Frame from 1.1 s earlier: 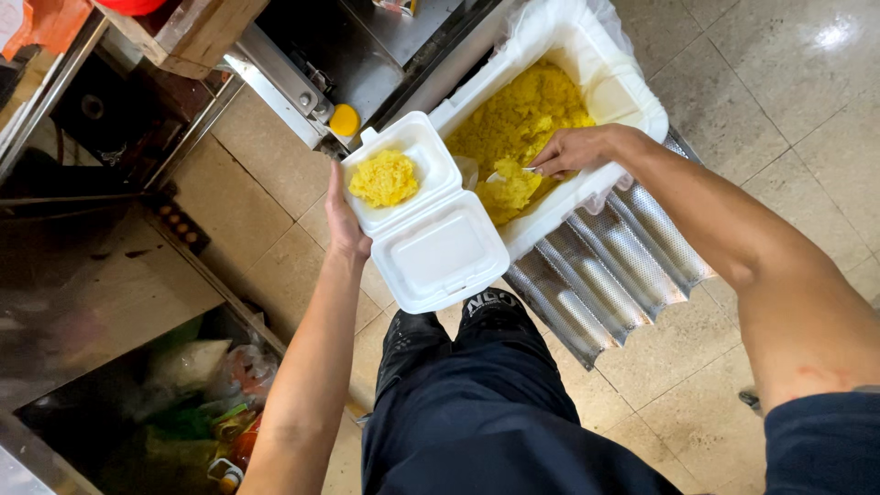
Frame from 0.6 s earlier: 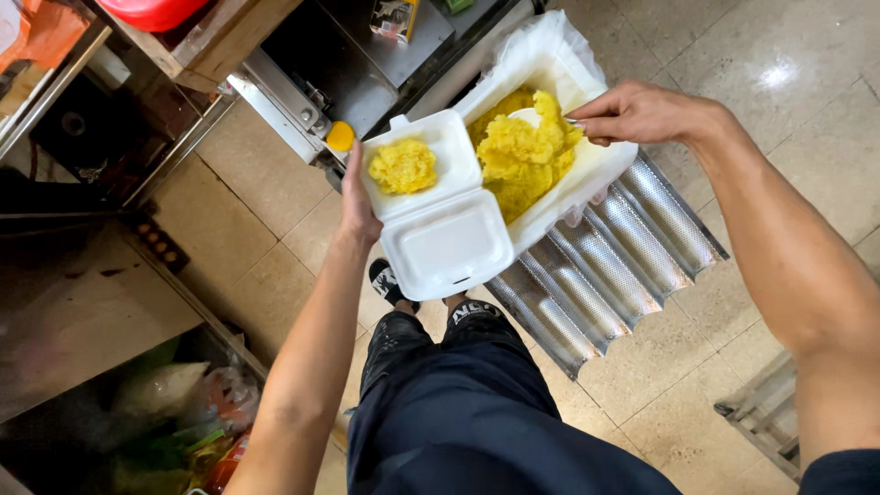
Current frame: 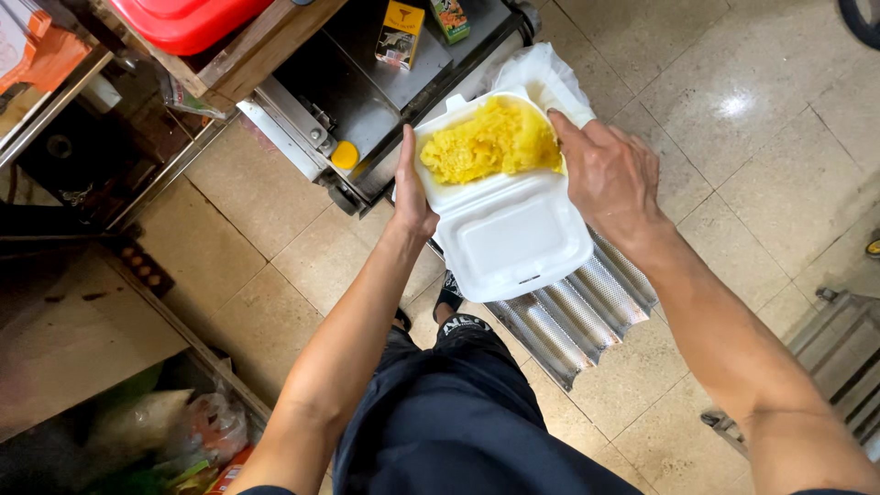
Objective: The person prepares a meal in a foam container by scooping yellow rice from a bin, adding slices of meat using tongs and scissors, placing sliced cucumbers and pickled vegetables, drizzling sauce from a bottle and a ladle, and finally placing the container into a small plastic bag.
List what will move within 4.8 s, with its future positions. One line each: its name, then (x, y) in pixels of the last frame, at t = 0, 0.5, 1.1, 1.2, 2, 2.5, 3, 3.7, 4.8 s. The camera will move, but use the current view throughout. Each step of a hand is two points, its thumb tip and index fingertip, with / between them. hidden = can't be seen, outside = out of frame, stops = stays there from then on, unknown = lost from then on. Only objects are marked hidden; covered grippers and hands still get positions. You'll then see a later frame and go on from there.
white foam clamshell container: (500, 195) (511, 197) (511, 199) (512, 201) (513, 200) (527, 184) (536, 173) (522, 185) (477, 182)
white plastic rice paddle: (547, 121) (542, 124) (511, 141) (507, 143) (533, 132) (515, 149) (498, 157) (535, 139) (580, 113)
left hand: (405, 127)/(458, 126) (427, 123)/(481, 120) (461, 136)/(479, 130) (454, 136)/(479, 130) (411, 140)/(471, 131) (428, 126)/(489, 120) (436, 117)/(494, 117) (421, 123)/(484, 114) (366, 147)/(428, 128)
right hand: (572, 144)/(554, 111) (549, 199)/(553, 141) (551, 204)/(527, 154) (547, 204)/(530, 154) (559, 194)/(557, 148) (546, 194)/(547, 163) (534, 205)/(535, 171) (567, 187)/(561, 156) (574, 167)/(583, 130)

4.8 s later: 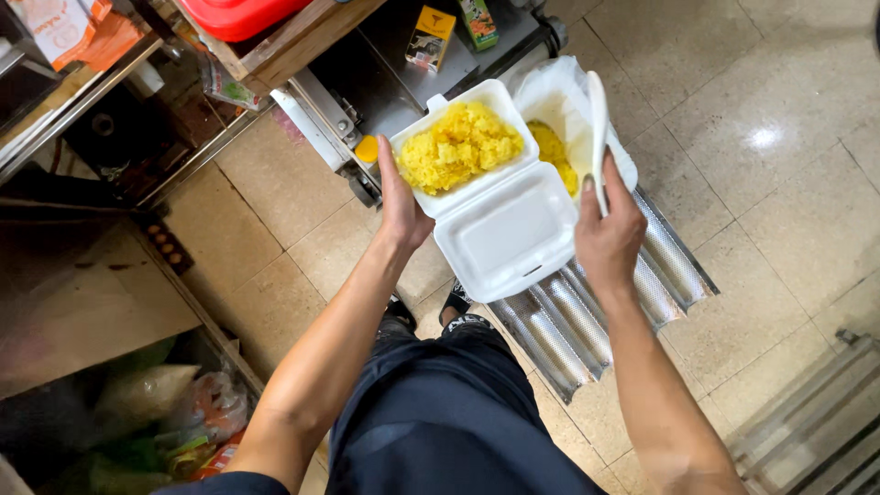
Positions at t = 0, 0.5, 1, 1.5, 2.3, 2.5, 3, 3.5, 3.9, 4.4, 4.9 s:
white foam clamshell container: (484, 190) (536, 185) (575, 135) (635, 170) (624, 174) (611, 163) (525, 155) (577, 214) (591, 273) (453, 174) (241, 160)
white plastic rice paddle: (598, 138) (576, 148) (558, 157) (543, 165) stops
left hand: (381, 138)/(445, 128) (418, 118)/(492, 113) (469, 120)/(540, 120) (542, 170)/(509, 179) (537, 161)/(541, 164) (489, 103)/(543, 128) (468, 178)/(427, 187) (483, 169)/(501, 174) (490, 227)/(482, 217) (439, 162)/(450, 153) (216, 156)/(240, 149)
right hand: (582, 190)/(597, 155) (589, 185)/(568, 169) (589, 147)/(594, 119) (652, 173)/(647, 157) (637, 175)/(638, 154) (622, 168)/(625, 143) (540, 161)/(539, 125) (588, 221)/(600, 193) (602, 282)/(625, 259) (459, 171)/(481, 136) (358, 32)/(341, 62)

